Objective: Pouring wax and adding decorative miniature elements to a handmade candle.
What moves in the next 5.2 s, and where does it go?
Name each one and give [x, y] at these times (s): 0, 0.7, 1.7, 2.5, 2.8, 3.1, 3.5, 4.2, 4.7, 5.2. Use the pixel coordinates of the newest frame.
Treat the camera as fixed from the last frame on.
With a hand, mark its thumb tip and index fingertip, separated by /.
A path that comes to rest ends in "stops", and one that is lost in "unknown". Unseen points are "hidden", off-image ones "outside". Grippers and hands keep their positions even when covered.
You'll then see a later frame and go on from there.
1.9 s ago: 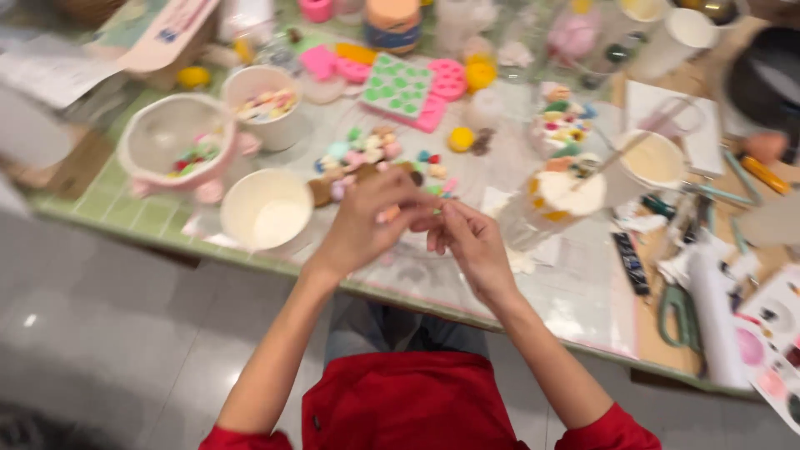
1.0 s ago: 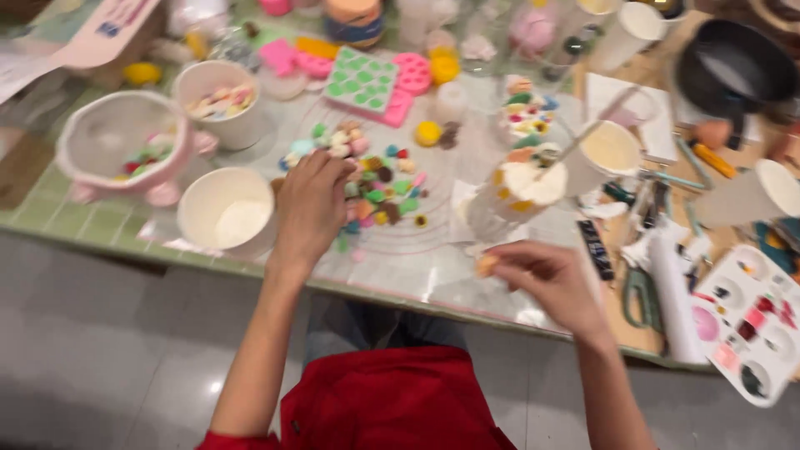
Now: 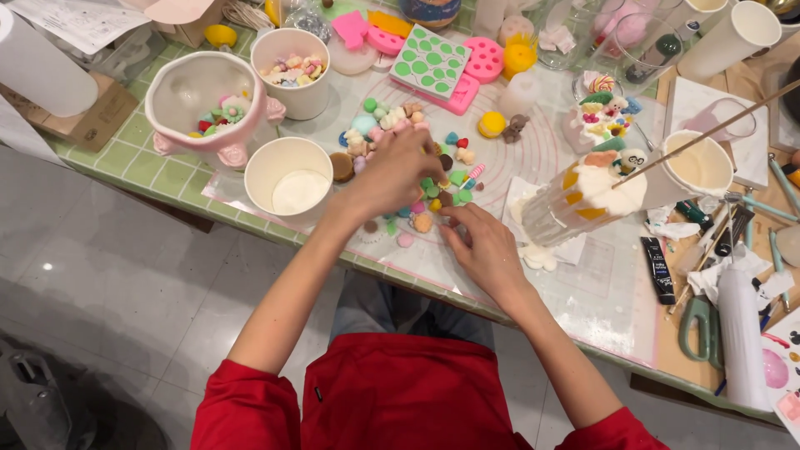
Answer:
small green miniature: hidden [434, 191] [538, 252] [507, 254] [720, 218] [666, 187] [648, 185] [647, 183] [673, 202] [446, 244]
left hand: [413, 184]/[434, 176] [396, 186]/[404, 169] [529, 254]/[541, 243] [375, 197]/[379, 187] [377, 199]/[382, 190] [381, 200]/[386, 191] [379, 200]/[384, 193] [376, 200]/[381, 190] [372, 195]/[374, 179] [418, 185]/[415, 148]
right hand: [442, 231]/[441, 212] [428, 198]/[431, 182] [539, 254]/[524, 239] [525, 261]/[518, 241] [722, 229]/[730, 211] [675, 195]/[679, 179] [654, 196]/[659, 181] [654, 192]/[661, 177] [677, 212]/[681, 195] [457, 251]/[451, 241]

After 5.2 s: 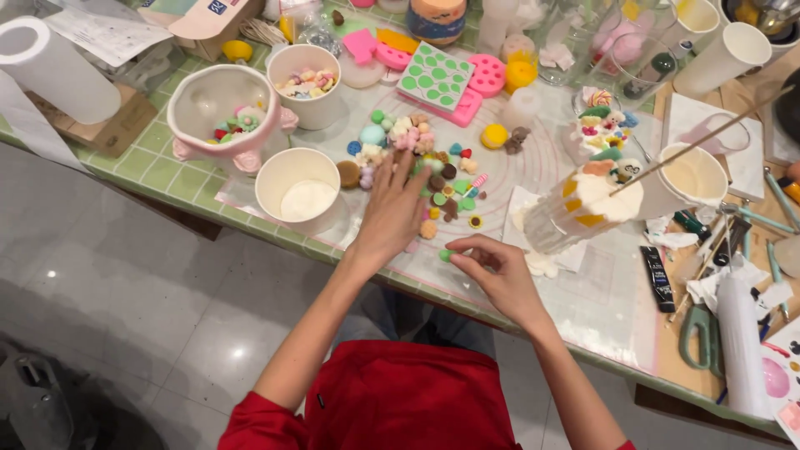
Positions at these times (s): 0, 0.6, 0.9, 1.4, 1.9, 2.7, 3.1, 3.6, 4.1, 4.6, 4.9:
pink and white ceramic bowl: [226, 117] [234, 121] [212, 111] [207, 120] [198, 121] [230, 93] [331, 81] [368, 88] [367, 90] [358, 79] [333, 41]
white paper cup: [299, 188] [299, 188] [299, 188] [299, 188] [299, 188] [438, 156] [451, 211] [462, 215] [464, 213] [459, 208] [456, 202]
small green miniature: [445, 254] [429, 228] [424, 222] [424, 222] hidden hidden hidden hidden hidden hidden hidden
left hand: [419, 197]/[417, 162] [194, 118]/[180, 97] [158, 92]/[163, 73] [199, 103]/[180, 73] [216, 125]/[124, 78] [254, 103]/[153, 51] [364, 118]/[292, 28] [400, 143]/[359, 43] [393, 153]/[386, 62] [384, 145]/[377, 57] [354, 86]/outside
right hand: [456, 261]/[450, 251] [440, 234]/[436, 220] [436, 231]/[432, 217] [437, 223]/[434, 210] [373, 230]/[389, 167] [419, 183]/[477, 124] [434, 239]/[484, 178] [444, 245]/[494, 185] [445, 244]/[496, 183] [440, 238]/[492, 177] [435, 235]/[488, 170]

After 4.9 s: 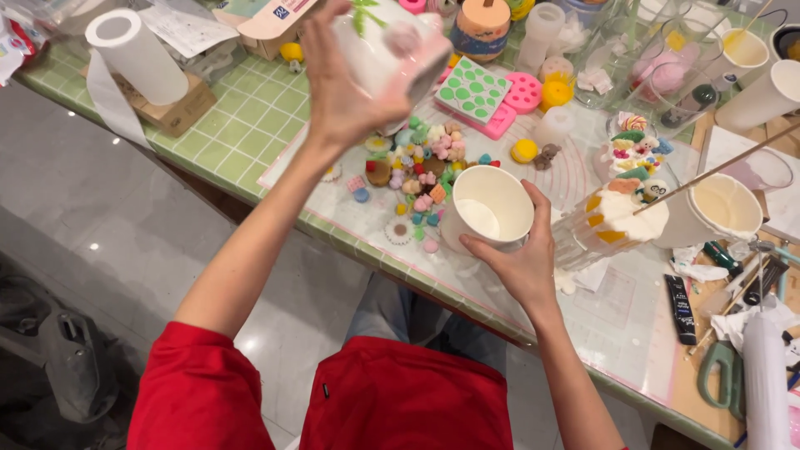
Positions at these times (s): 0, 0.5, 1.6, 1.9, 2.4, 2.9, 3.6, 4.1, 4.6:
pink and white ceramic bowl: [391, 50] [331, 70] [351, 30] [320, 21] [307, 141] [280, 175] [278, 132] [268, 124] [267, 123]
white paper cup: [488, 209] [426, 211] [364, 200] [278, 136] [220, 74] stops
left hand: [403, 94]/[350, 9] [335, 106]/[258, 6] [331, 42]/outside [278, 28]/outside [252, 139]/[240, 89] [243, 178]/[217, 143] [243, 139]/[216, 108] [242, 147]/[209, 121] [244, 147]/[208, 121]
right hand: [463, 241]/[522, 184] [405, 250]/[455, 177] [350, 238]/[390, 160] [255, 173]/[300, 103] [381, 227]/[375, 215] [367, 192]/[359, 180] [352, 169]/[344, 156] [276, 154]/[258, 136] [274, 148]/[269, 126]

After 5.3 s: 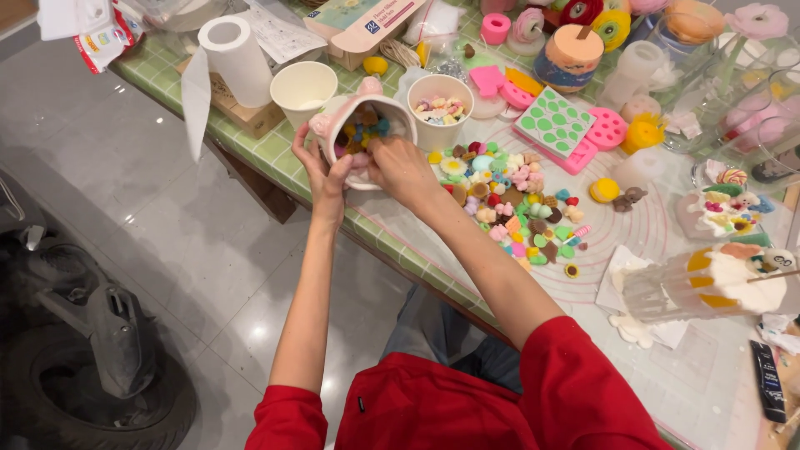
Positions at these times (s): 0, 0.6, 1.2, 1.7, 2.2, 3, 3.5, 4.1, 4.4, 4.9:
pink and white ceramic bowl: [366, 135] [356, 119] [371, 122] [374, 123] stops
round brown waffle miniature: hidden [502, 227] outside [799, 302] stops
left hand: [348, 159]/[305, 123] [336, 139]/[295, 125] [367, 148]/[309, 131] [367, 149]/[311, 131] [371, 149]/[314, 130] [367, 154]/[316, 132] [367, 155]/[316, 133] [369, 153]/[316, 132] [367, 155]/[316, 133] [370, 146]/[315, 129]
right hand: [371, 162]/[376, 154] [518, 239]/[502, 221] outside outside outside outside outside outside outside outside

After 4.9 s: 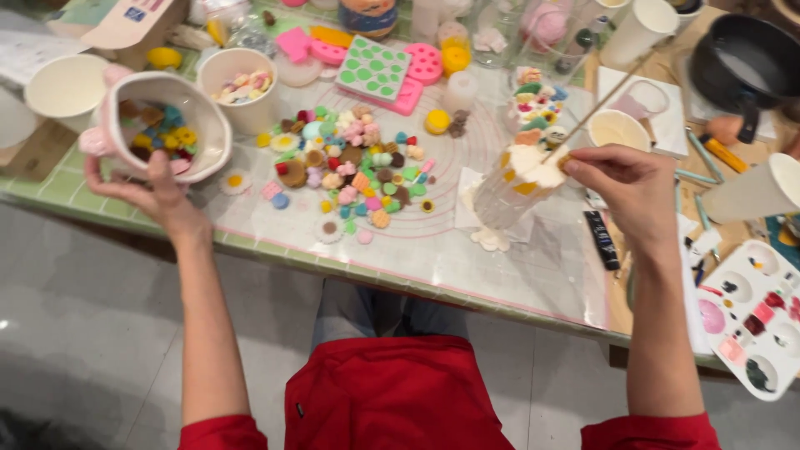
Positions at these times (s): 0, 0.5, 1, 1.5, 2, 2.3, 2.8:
pink and white ceramic bowl: [162, 126] [149, 127] [152, 127] [149, 131] [162, 127] [147, 119] [149, 116]
left hand: [160, 155]/[87, 157] [118, 152]/[82, 146] [101, 130]/[101, 130] [94, 133]/[120, 130] [122, 139]/[88, 116] [128, 131]/[64, 96] [146, 128]/[69, 100]
right hand: [573, 169]/[573, 154] [532, 221]/[527, 214] [428, 211]/[431, 198] [414, 194]/[413, 181] [390, 181]/[393, 168] [391, 181]/[399, 170] [393, 170]/[402, 161]

